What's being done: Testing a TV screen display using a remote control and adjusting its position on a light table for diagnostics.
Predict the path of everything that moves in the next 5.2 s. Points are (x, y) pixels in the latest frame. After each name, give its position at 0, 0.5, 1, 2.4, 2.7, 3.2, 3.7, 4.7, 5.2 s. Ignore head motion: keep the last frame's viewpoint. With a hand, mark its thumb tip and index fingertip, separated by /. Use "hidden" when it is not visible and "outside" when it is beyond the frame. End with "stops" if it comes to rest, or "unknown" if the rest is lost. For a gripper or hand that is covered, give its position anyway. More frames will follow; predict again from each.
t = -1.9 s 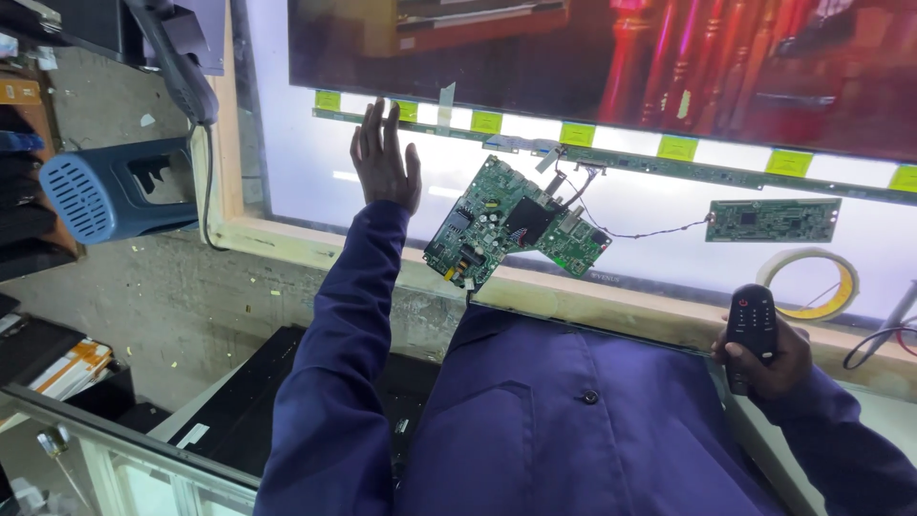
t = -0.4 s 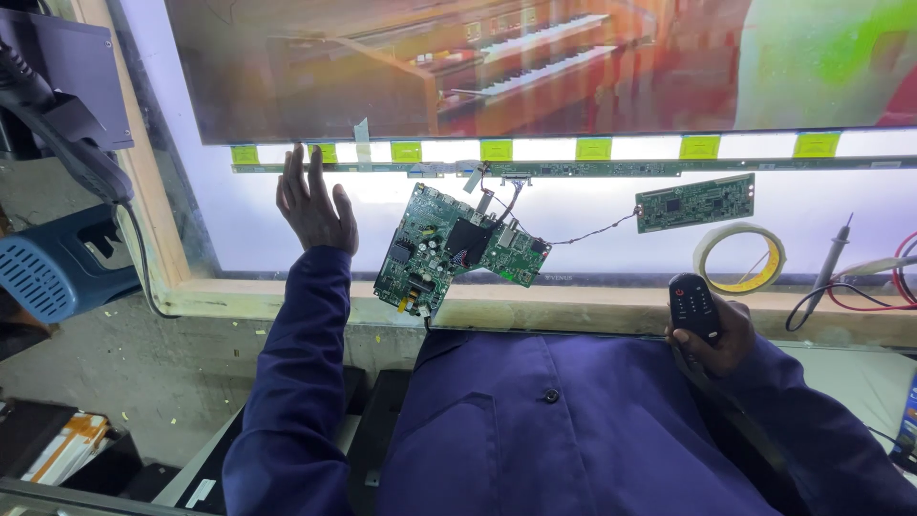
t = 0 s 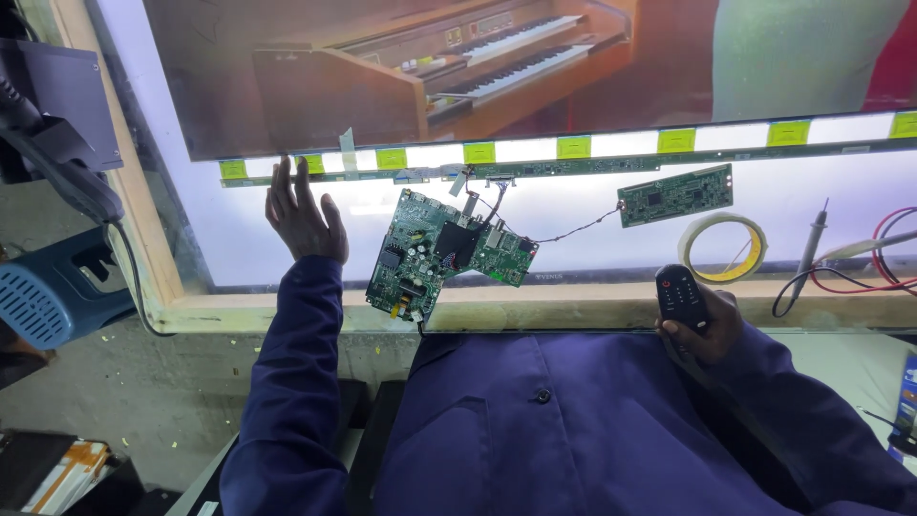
black remote control: (682, 304) (681, 301) (658, 285) (606, 288) stops
small rectangular green circuit board: (675, 195) (675, 195) (675, 195) (670, 201) (659, 214) (653, 220) (645, 217) stops
masking tape roll with yellow core: (722, 247) (722, 247) (722, 247) (722, 247) (722, 247) (722, 247) (718, 267) outside outside
left hand: (323, 194)/(301, 160) (329, 199)/(302, 161) (327, 202)/(297, 165) (328, 206)/(301, 169) (329, 204)/(302, 169) (332, 207)/(305, 171) (338, 213)/(307, 174) (330, 206)/(303, 171) (330, 205)/(304, 171)
right hand: (665, 323)/(667, 310) (667, 321)/(676, 314) (646, 312)/(662, 289) (597, 292)/(636, 234) (590, 302)/(627, 245) (594, 304)/(625, 249) (682, 305)/(713, 245) outside outside

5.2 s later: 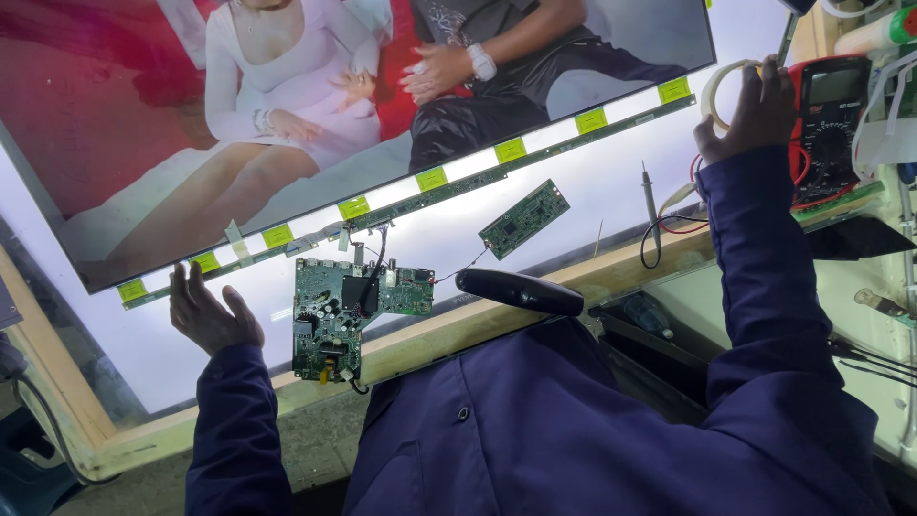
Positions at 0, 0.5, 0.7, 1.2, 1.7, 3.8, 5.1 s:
masking tape roll with yellow core: (736, 96) (740, 88) (762, 94) stops
left hand: (222, 288)/(192, 265) (221, 289)/(190, 266) (220, 290)/(190, 267) (220, 288)/(192, 266) (220, 288)/(191, 266) (129, 284)/(130, 270) (105, 296)/(126, 301)
right hand: (713, 120)/(747, 72) (716, 109)/(720, 68) (709, 109)/(710, 74) (695, 114)/(697, 77) (646, 136)/(668, 86) unknown

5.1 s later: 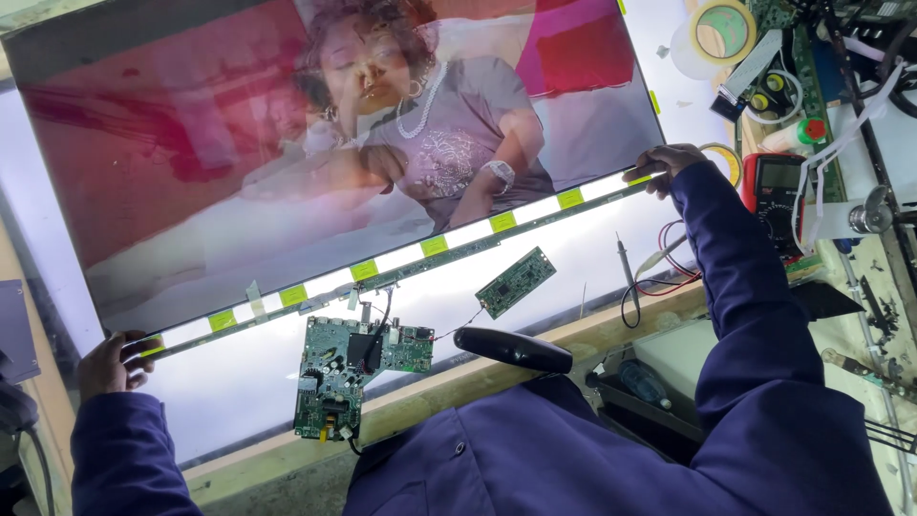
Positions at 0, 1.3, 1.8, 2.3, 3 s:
left hand: (128, 333)/(146, 338) (129, 324)/(145, 327) (128, 323)/(144, 328) (131, 324)/(146, 327) (130, 341)/(130, 350)

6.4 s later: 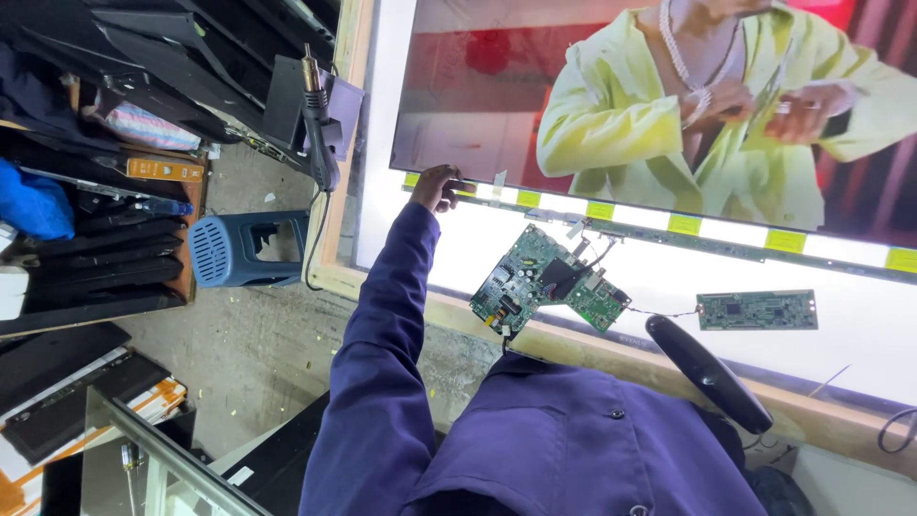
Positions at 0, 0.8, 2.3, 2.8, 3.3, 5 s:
right hand: (910, 223)/(872, 252) outside unknown

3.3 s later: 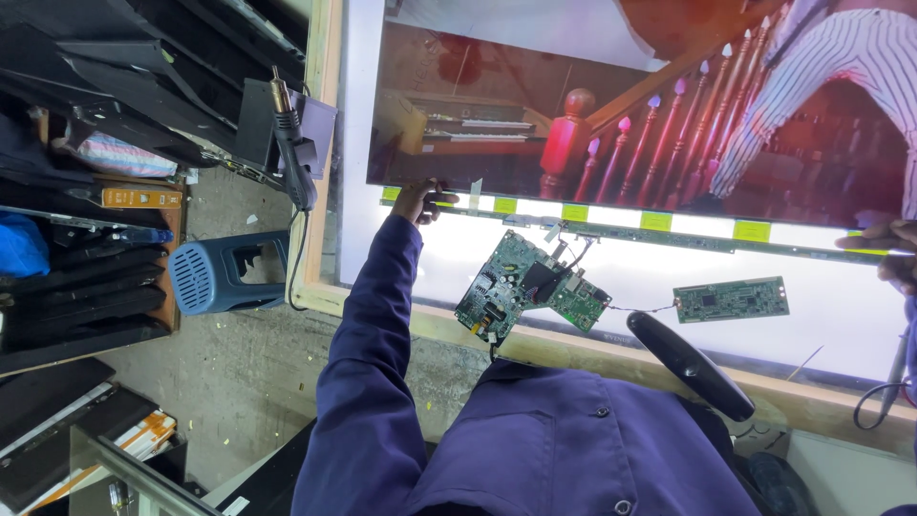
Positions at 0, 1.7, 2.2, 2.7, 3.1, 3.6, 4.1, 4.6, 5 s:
left hand: (434, 180)/(446, 187) (434, 181)/(437, 189) (448, 178)/(451, 189) (492, 186)/(491, 198) stops

